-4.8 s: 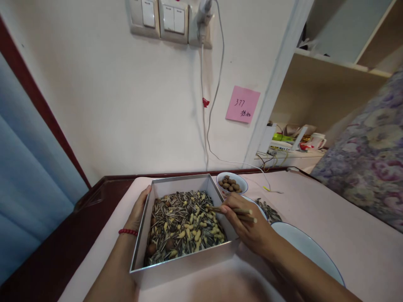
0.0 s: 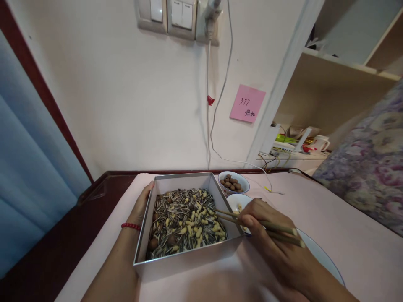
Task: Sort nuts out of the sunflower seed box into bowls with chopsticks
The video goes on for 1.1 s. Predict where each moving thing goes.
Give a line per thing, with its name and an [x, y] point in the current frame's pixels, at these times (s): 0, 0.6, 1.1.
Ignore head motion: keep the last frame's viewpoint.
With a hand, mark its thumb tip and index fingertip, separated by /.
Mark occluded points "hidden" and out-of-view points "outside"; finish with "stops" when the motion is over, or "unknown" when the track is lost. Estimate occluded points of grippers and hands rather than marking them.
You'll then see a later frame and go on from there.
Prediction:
pair of wooden chopsticks: [259, 226] [249, 221] [238, 230]
right hand: [245, 215]/[250, 236] [238, 213]/[244, 231] [225, 224]/[224, 234]

